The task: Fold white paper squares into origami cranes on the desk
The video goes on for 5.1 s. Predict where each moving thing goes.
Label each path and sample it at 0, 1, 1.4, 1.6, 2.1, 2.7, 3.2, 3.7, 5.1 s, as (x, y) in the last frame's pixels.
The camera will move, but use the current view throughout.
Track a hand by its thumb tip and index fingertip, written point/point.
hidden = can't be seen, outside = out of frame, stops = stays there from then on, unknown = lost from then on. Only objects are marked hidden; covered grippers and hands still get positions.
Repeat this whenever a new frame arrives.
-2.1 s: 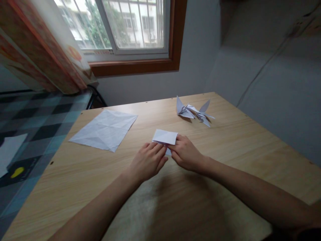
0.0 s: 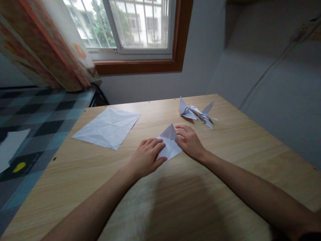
white paper being folded into a crane: (170, 143) (166, 143) (159, 140) (164, 147) stops
left hand: (165, 158)/(166, 147) (167, 161)/(165, 139) (158, 143)/(155, 138) (156, 142)/(152, 135) (165, 161)/(168, 147) (160, 153)/(159, 153) (159, 152)/(162, 152) (162, 154)/(160, 146) (162, 157)/(164, 144)
right hand: (177, 139)/(172, 137) (174, 135)/(171, 132) (167, 148)/(171, 139) (174, 146)/(173, 141) (171, 149)/(165, 141) (170, 159)/(177, 158) (171, 156)/(166, 160) unknown

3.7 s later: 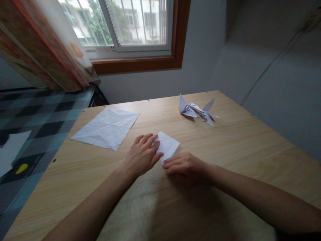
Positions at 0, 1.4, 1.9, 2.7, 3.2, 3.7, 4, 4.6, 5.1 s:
left hand: (162, 153)/(160, 146) (162, 156)/(164, 143) (164, 158)/(163, 137) (167, 167)/(157, 158) (164, 159)/(158, 157) (164, 158)/(157, 156) (164, 160)/(157, 155) (155, 153)/(154, 153) (160, 151)/(157, 156)

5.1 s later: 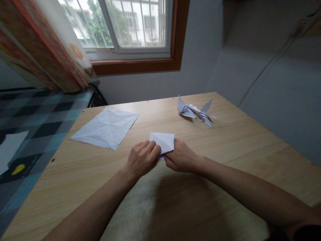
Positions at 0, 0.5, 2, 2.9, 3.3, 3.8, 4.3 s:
left hand: (159, 151)/(156, 155) (159, 154)/(160, 150) (160, 147)/(156, 150) (159, 151)/(164, 146) (161, 152)/(165, 148) (163, 154)/(166, 147) (164, 155)/(164, 143)
right hand: (165, 158)/(164, 157) (166, 158)/(164, 152) (164, 156)/(160, 145) (172, 148)/(172, 151) (171, 141)/(171, 146) (167, 142)/(163, 129) (170, 138)/(172, 126)

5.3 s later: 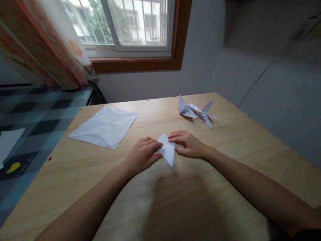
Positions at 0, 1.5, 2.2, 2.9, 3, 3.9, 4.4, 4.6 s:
left hand: (162, 155)/(163, 149) (148, 140)/(153, 141) (158, 147)/(157, 138) (160, 150)/(161, 148) (159, 149)/(161, 148) (159, 155)/(166, 152) (165, 155)/(165, 155) (164, 154)/(164, 148)
right hand: (176, 148)/(168, 143) (174, 139)/(168, 141) (172, 143)/(168, 135) (172, 155)/(169, 153) (169, 156)/(168, 154) (169, 146)/(167, 145) (170, 147)/(165, 140) (170, 148)/(166, 148)

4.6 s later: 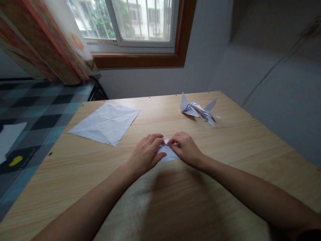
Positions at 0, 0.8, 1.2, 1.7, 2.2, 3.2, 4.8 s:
white paper being folded into a crane: (168, 151) (169, 153) (163, 148) (165, 148) (167, 146) (171, 154) (155, 134)
left hand: (165, 153)/(165, 147) (166, 153)/(164, 141) (161, 147)/(160, 145) (161, 156)/(162, 156) (162, 152)/(164, 151) (164, 151)/(162, 149) unknown
right hand: (171, 146)/(167, 146) (170, 153)/(171, 154) (167, 148)/(166, 151) (167, 155)/(170, 157) (168, 148)/(166, 140) (169, 148)/(163, 140) (165, 140)/(162, 141)

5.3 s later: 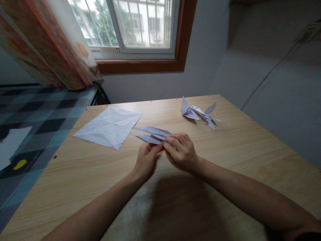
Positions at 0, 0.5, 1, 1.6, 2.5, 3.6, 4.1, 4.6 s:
white paper being folded into a crane: (156, 137) (155, 138) (158, 139) (162, 146) (163, 146) (161, 143) (161, 141) (162, 145)
left hand: (165, 146)/(167, 144) (164, 145)/(167, 144) (164, 144)/(165, 143) (162, 143)/(151, 139) (163, 143)/(158, 143) (163, 143)/(159, 142) (163, 145)/(160, 143) (163, 144)/(156, 138)
right hand: (165, 148)/(160, 148) (168, 144)/(161, 139) (166, 139)/(166, 137) (165, 140)/(170, 135) (164, 143)/(170, 141) (162, 145)/(167, 134) (166, 146)/(165, 144) (165, 142)/(169, 140)

